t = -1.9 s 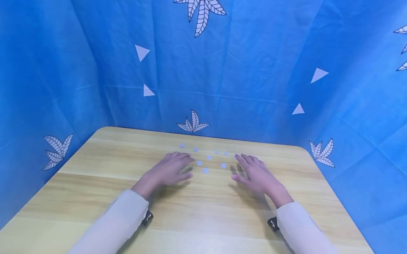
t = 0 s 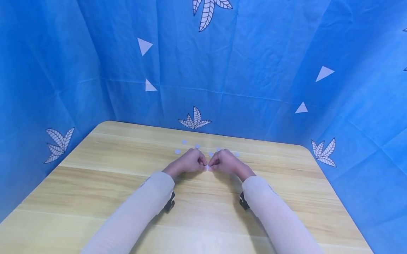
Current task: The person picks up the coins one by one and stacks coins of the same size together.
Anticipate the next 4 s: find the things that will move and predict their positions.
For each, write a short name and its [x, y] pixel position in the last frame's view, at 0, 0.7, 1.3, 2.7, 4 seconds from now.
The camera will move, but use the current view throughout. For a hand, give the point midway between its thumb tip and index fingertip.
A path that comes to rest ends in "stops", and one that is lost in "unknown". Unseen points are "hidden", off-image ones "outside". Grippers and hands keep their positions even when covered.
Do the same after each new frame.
large silver coin: [207, 168] [204, 171] [194, 175] [178, 183] [177, 184]
left hand: [204, 168] [199, 171] [189, 175] [172, 183] [171, 184]
right hand: [206, 169] [202, 172] [193, 175] [177, 184] [178, 184]

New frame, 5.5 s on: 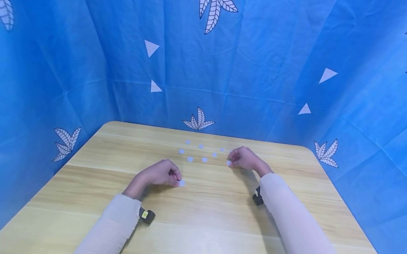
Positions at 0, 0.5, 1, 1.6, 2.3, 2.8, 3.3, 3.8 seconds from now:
large silver coin: [229, 164] [229, 164] [228, 163] [221, 168] [197, 181] [185, 182] [182, 184] [181, 183]
right hand: [226, 162] [226, 165] [226, 163] [220, 168] [196, 180] [185, 182] [182, 184] [181, 184]

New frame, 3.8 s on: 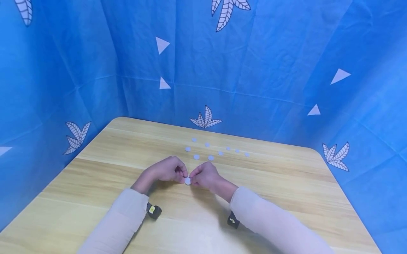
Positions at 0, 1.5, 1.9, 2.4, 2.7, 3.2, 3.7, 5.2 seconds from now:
large silver coin: [211, 158] [211, 158] [211, 158] [211, 158] [210, 158] [210, 157] [207, 161] [190, 182]
right hand: [188, 181] [209, 165] [212, 158] [209, 159] [209, 159] [209, 158] [206, 161] [190, 182]

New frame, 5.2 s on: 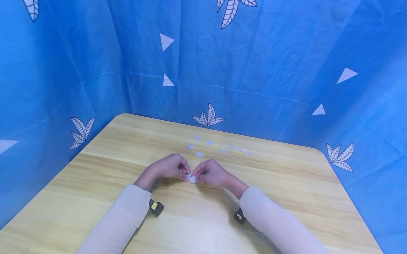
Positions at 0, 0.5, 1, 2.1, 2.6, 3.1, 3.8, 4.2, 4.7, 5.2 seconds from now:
right hand: [192, 179] [191, 178] [191, 177] [192, 177] [197, 171] [199, 160] [197, 155] stops

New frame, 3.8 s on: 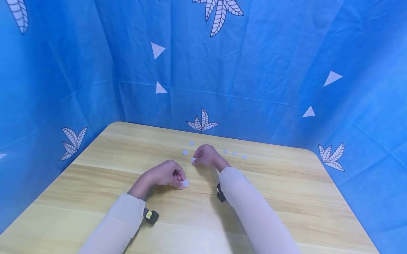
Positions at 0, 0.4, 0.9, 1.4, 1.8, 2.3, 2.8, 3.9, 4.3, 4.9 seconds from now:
large silver coin: [193, 161] [193, 161] [193, 160] [193, 160] [195, 163] [198, 170] [196, 181] [187, 183] stops
right hand: [191, 160] [191, 161] [190, 161] [192, 161] [194, 163] [196, 170] [194, 181] [186, 183] stops

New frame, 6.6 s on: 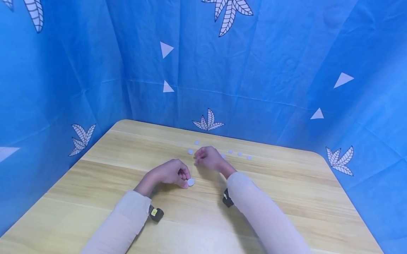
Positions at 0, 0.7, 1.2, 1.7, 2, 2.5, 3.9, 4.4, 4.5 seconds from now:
large silver coin: [191, 152] [191, 152] [191, 152] [191, 152] [191, 152] [191, 151] [193, 158] [197, 169] [198, 170]
right hand: [193, 160] [189, 154] [188, 153] [188, 153] [188, 153] [189, 153] [191, 157] [194, 167] [195, 169]

